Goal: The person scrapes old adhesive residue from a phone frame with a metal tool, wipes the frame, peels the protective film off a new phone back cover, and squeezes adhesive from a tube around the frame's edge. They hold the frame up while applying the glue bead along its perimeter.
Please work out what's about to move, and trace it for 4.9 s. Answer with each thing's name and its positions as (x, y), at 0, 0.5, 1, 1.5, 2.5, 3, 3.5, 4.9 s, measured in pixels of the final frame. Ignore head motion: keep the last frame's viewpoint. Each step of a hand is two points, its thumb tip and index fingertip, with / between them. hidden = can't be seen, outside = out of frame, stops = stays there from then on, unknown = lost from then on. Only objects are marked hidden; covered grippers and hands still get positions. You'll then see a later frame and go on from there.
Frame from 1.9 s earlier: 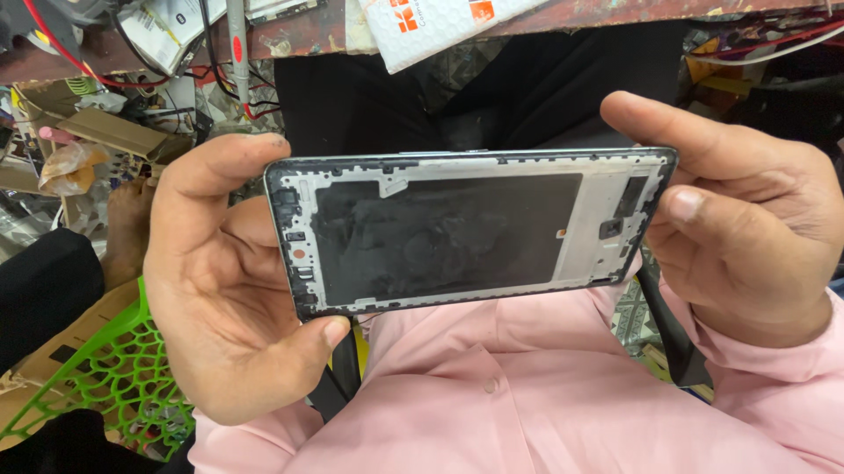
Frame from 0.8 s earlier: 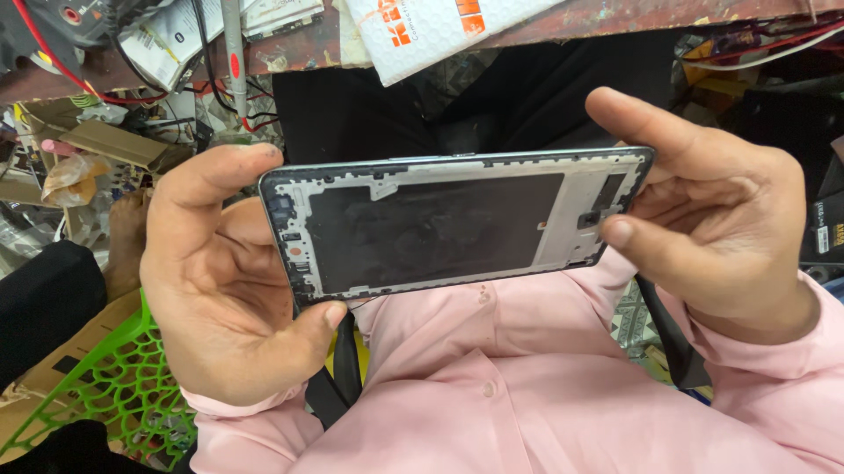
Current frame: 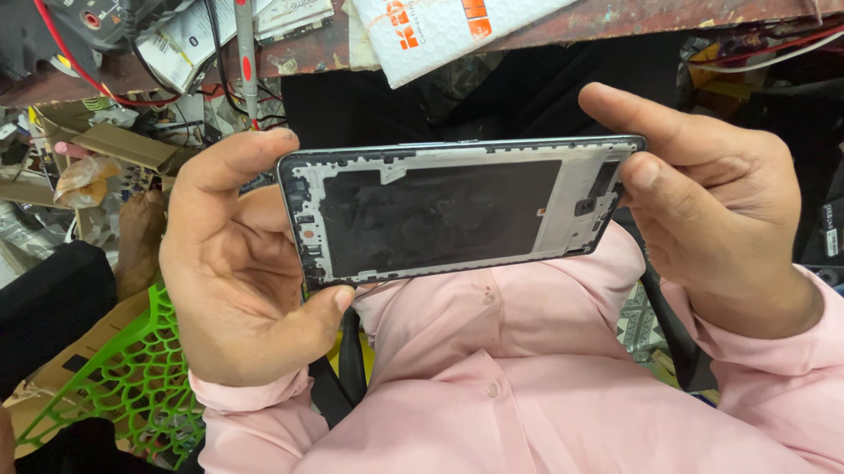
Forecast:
grey and black phone frame: (455, 212) (456, 214) (437, 205) (455, 195) (521, 151) (500, 152) (494, 134) (460, 8)
left hand: (347, 289)/(271, 142) (344, 282)/(275, 133) (335, 279)/(243, 123) (343, 275)/(291, 113) (420, 177)/(345, 33) (45, 321)/(44, 334) (27, 329)/(16, 333) (484, 151)/(502, 117)
right hand: (631, 175)/(609, 103) (660, 153)/(609, 140) (584, 270)/(603, 77) (602, 268)/(593, 80) (544, 184)/(638, 142) (520, 199)/(609, 110) (519, 189)/(594, 84) outside

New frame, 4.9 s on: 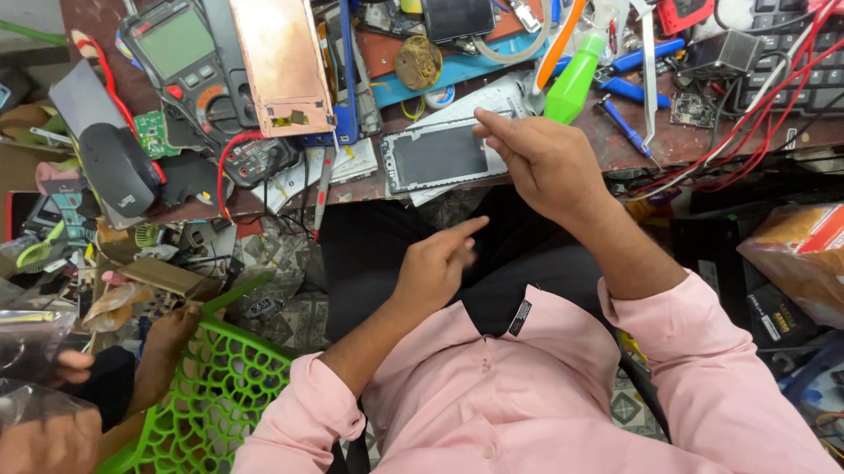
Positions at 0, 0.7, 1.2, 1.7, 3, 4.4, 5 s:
grey and black phone frame: (451, 154) (439, 166) stops
copper-backed phone panel: (458, 18) (496, 35) (524, 47) (516, 186) (483, 277) (476, 269) (457, 257)
clear protective film with white label: hidden hidden hidden (512, 177) (487, 274) (480, 265) (474, 257)
left hand: (472, 240)/(482, 218) (476, 262)/(482, 253) (479, 265)/(482, 256) (433, 245)/(481, 180) (456, 260)/(514, 280) (448, 252)/(509, 270) (422, 255)/(485, 247)

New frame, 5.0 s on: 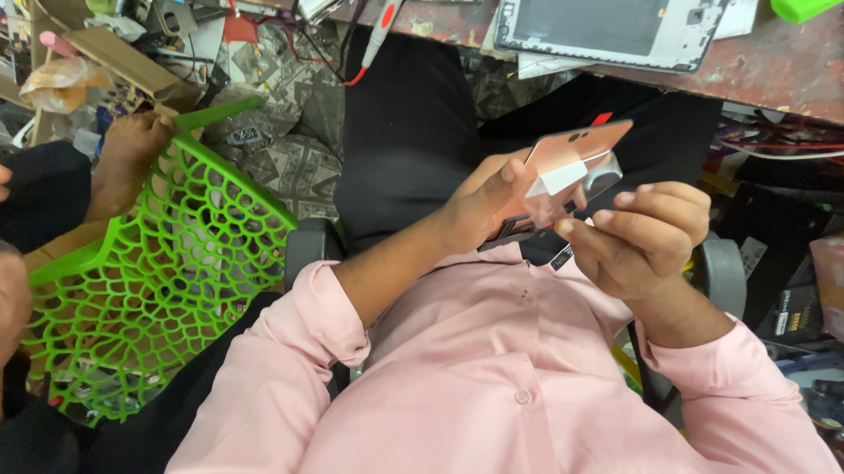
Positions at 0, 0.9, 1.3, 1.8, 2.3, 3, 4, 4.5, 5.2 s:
copper-backed phone panel: (554, 178) (514, 135) (546, 161) (545, 132) (520, 130) (490, 218) (489, 124) (564, 203) (564, 196)
clear protective film with white label: (570, 182) (542, 206) (584, 201) (567, 218) (543, 229) (531, 254) (539, 241) (554, 233) (574, 222)
left hand: (511, 162)/(580, 170) (451, 113)/(540, 137) (498, 126)/(563, 181) (487, 144)/(540, 157) (457, 178)/(532, 98) (463, 301)/(516, 137) (410, 144)/(537, 101) (512, 271)/(575, 156) (502, 233)/(577, 169)
right hand: (554, 222)/(567, 234) (559, 258)/(569, 264) (622, 220)/(656, 235) (578, 274)/(604, 281) (560, 297)/(573, 302) (544, 312)/(566, 323) (555, 314)/(563, 319) (519, 252)/(533, 242) (510, 277)/(529, 264)

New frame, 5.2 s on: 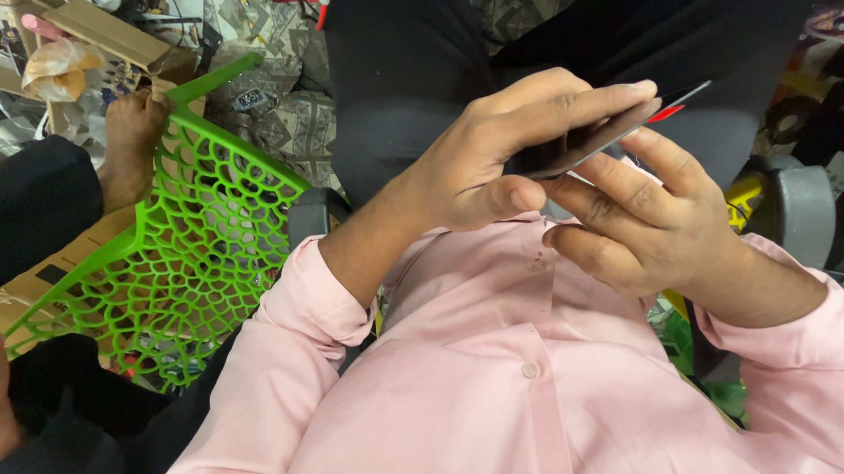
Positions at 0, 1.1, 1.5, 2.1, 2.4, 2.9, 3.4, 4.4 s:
copper-backed phone panel: (607, 136) (600, 126) (598, 126) (597, 90) (558, 80) (526, 75) (507, 79) (512, 127)
clear protective film with white label: (620, 161) (609, 155) (610, 156) (576, 172) (578, 178) (578, 215) (838, 108) hidden
left hand: (520, 201)/(624, 92) (516, 194)/(621, 84) (510, 192)/(617, 84) (491, 171)/(607, 65) (454, 132)/(584, 76) (432, 113)/(559, 75) (434, 101)/(555, 42) (436, 183)/(539, 101)
right hand: (541, 235)/(563, 219) (541, 242)/(560, 223) (541, 241)/(564, 220) (543, 232)/(565, 222) (560, 229)/(579, 230) (590, 263)/(595, 273) outside unknown

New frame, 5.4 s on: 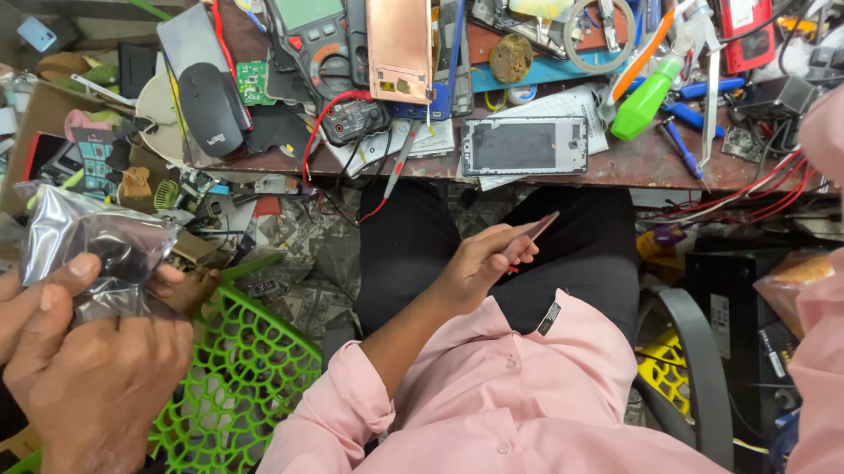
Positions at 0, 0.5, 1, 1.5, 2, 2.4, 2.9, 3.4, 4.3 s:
copper-backed phone panel: (530, 238) (514, 242) (478, 203) (496, 212) (507, 218) (490, 217) (491, 213) (492, 209) (491, 206)
left hand: (499, 260)/(537, 222) (480, 233)/(541, 224) (417, 183)/(503, 176) (444, 198)/(517, 185) (464, 211)/(525, 195) (431, 196)/(514, 204) (437, 195)/(514, 186) (441, 194)/(516, 184) (445, 198)/(516, 188)
right hand: (717, 114)/(737, 94) (702, 128)/(727, 110) (593, 206)/(615, 199) (537, 258)/(553, 243) (532, 251)/(541, 246) (526, 263)/(536, 255) (527, 259)/(540, 250) (539, 252)/(553, 239) (529, 255)/(544, 242)

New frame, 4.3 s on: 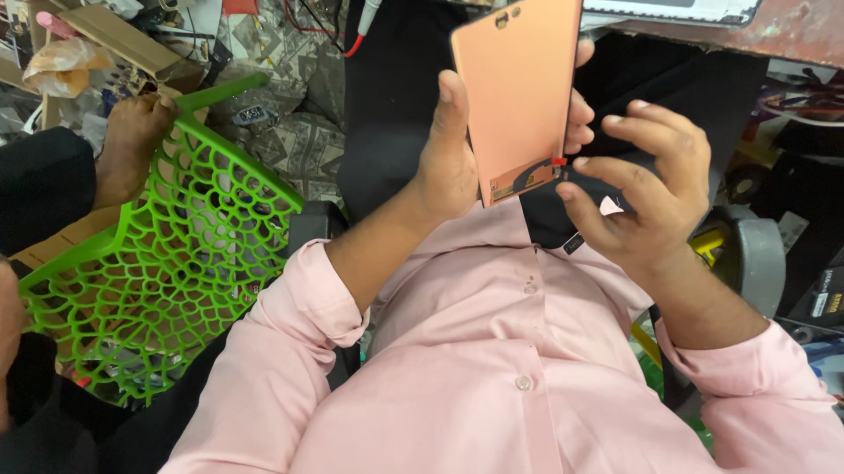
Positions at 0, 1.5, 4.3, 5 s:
copper-backed phone panel: (517, 95) (571, 143) outside hidden
left hand: (434, 76)/(571, 59) (498, 117)/(597, 106) (583, 244)/(604, 211) (543, 201)/(531, 178)
right hand: (559, 177)/(587, 164) (571, 184)/(560, 162) outside (586, 186)/(574, 175)

